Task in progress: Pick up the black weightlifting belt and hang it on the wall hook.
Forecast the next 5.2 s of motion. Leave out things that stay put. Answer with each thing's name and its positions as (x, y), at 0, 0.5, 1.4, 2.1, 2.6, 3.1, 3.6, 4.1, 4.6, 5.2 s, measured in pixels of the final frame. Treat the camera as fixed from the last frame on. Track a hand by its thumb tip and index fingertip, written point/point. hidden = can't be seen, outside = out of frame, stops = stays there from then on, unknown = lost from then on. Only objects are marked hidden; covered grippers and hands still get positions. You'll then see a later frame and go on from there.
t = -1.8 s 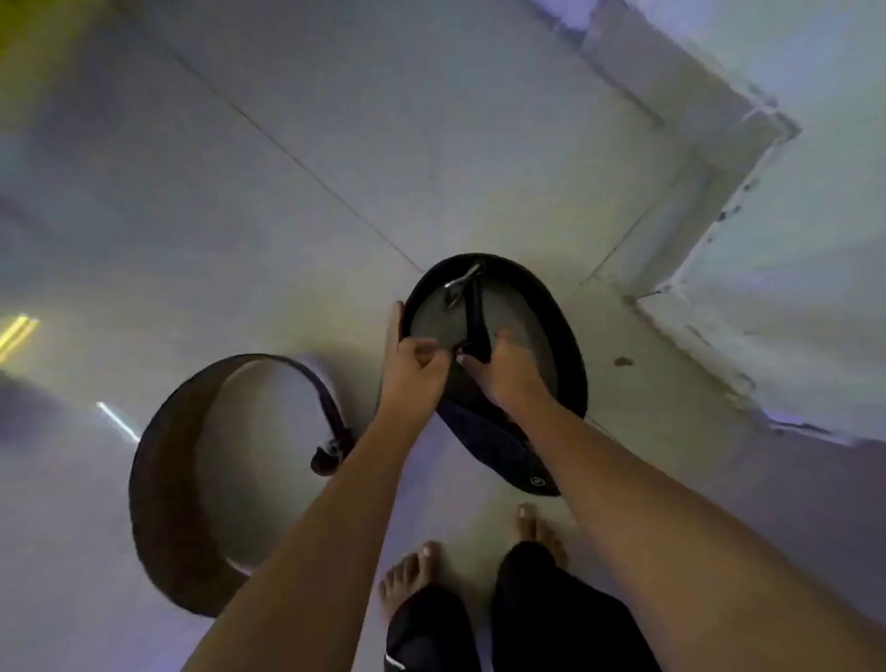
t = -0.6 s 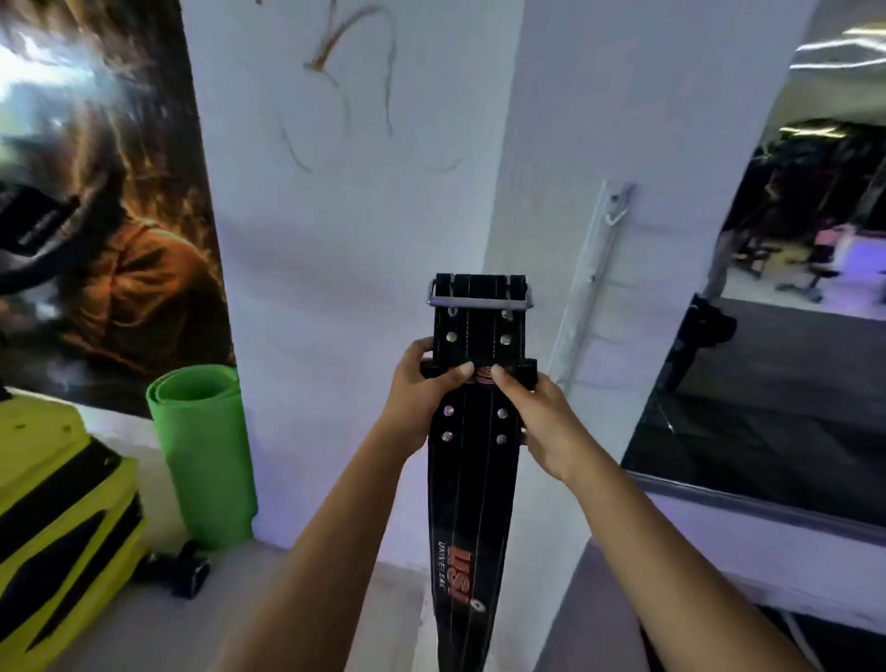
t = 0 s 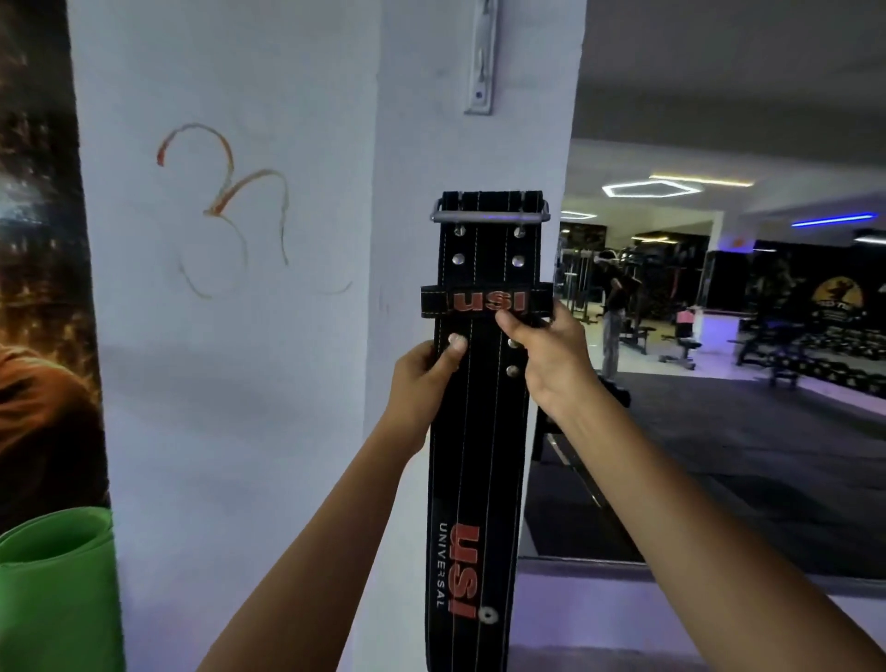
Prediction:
black USI weightlifting belt: (478, 464) (496, 452) (509, 479) (530, 497) (521, 495) (517, 494) (515, 495) (502, 492) (523, 473) (498, 372)
left hand: (463, 337)/(475, 348) (488, 364)/(484, 357) (493, 512)/(492, 489) (513, 445)/(515, 448) (535, 297)/(543, 304) (520, 286)/(532, 291) (515, 289)/(522, 296) (493, 293)/(502, 292) (477, 193)/(498, 203) (441, 105)/(462, 128)
right hand: (493, 313)/(506, 297) (505, 282)/(523, 263) (531, 302)/(554, 281) (557, 322)/(575, 304) (521, 520)/(524, 483) (512, 612)/(516, 571) (545, 373)/(540, 353) (554, 276)/(554, 274) (558, 293)/(550, 283) (579, 121)/(562, 124)

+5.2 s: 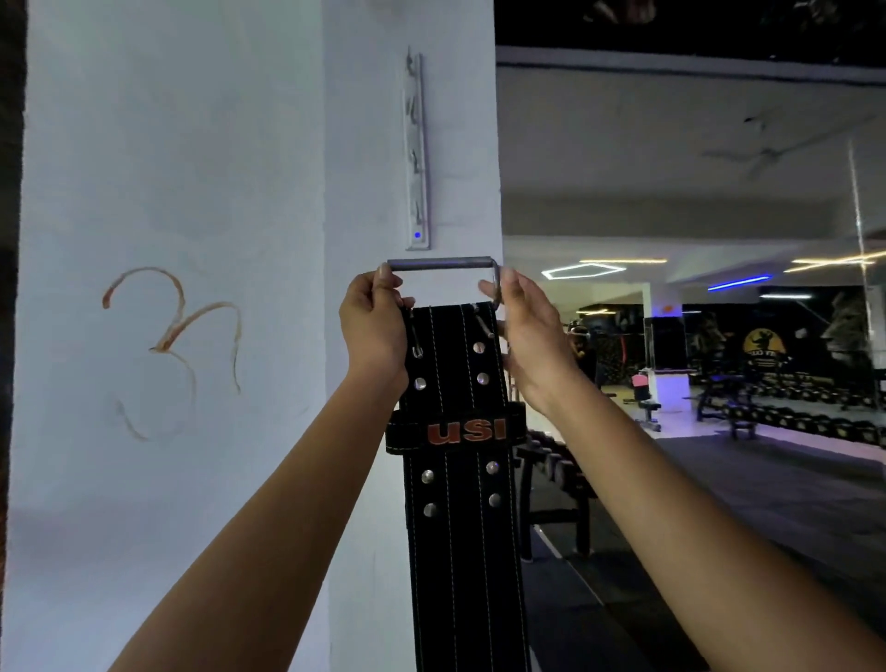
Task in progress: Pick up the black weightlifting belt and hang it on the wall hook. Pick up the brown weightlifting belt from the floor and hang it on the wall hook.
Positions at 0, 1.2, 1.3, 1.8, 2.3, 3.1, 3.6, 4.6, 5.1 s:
black USI weightlifting belt: (465, 513) (420, 373) (421, 376) (405, 426) (407, 382) stops
left hand: (381, 263)/(402, 281) (373, 204)/(383, 222) (374, 207)/(382, 221) (387, 292)/(379, 300) (274, 528)/(280, 531) outside unknown
right hand: (505, 270)/(491, 268) (446, 213)/(439, 217) (445, 216)/(438, 219) (442, 293)/(440, 294) (328, 521)/(343, 498) outside unknown

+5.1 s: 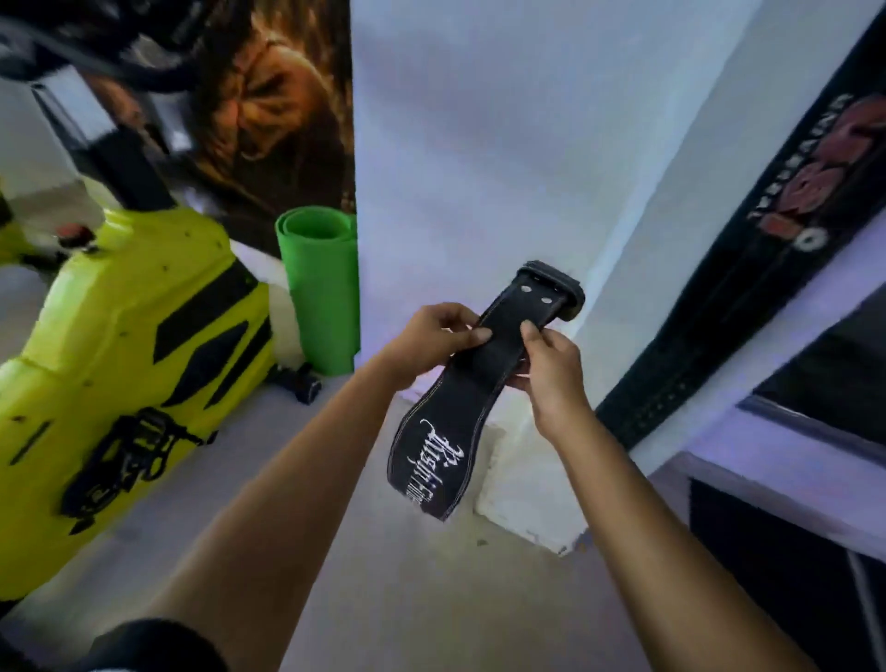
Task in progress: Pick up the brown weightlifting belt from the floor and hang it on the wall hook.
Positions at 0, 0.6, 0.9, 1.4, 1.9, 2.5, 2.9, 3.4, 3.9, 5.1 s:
brown-lined Rishi Fitness weightlifting belt: (443, 430) outside outside outside outside outside outside hidden hidden outside
left hand: (488, 338)/(480, 336) outside/(877, 146) outside outside (821, 373)/(845, 329) (844, 376)/(836, 347) outside outside outside outside
right hand: (522, 323)/(505, 329) outside outside outside outside outside outside outside outside outside

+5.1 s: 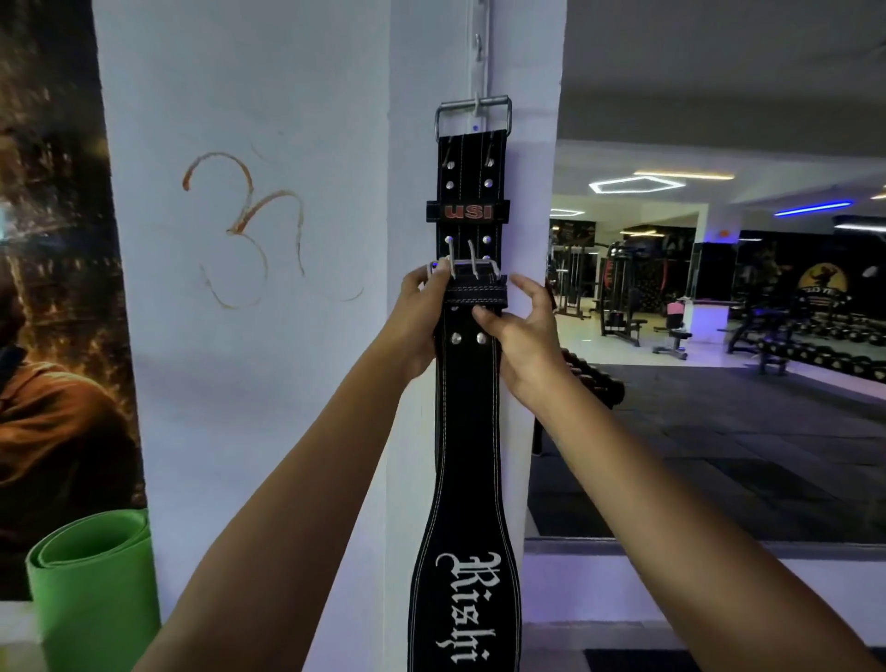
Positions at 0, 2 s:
brown-lined Rishi Fitness weightlifting belt: (467, 561) (474, 221)
left hand: (446, 261)/(451, 270) (460, 45)/(456, 57)
right hand: (473, 313)/(502, 277) (497, 63)/(497, 76)

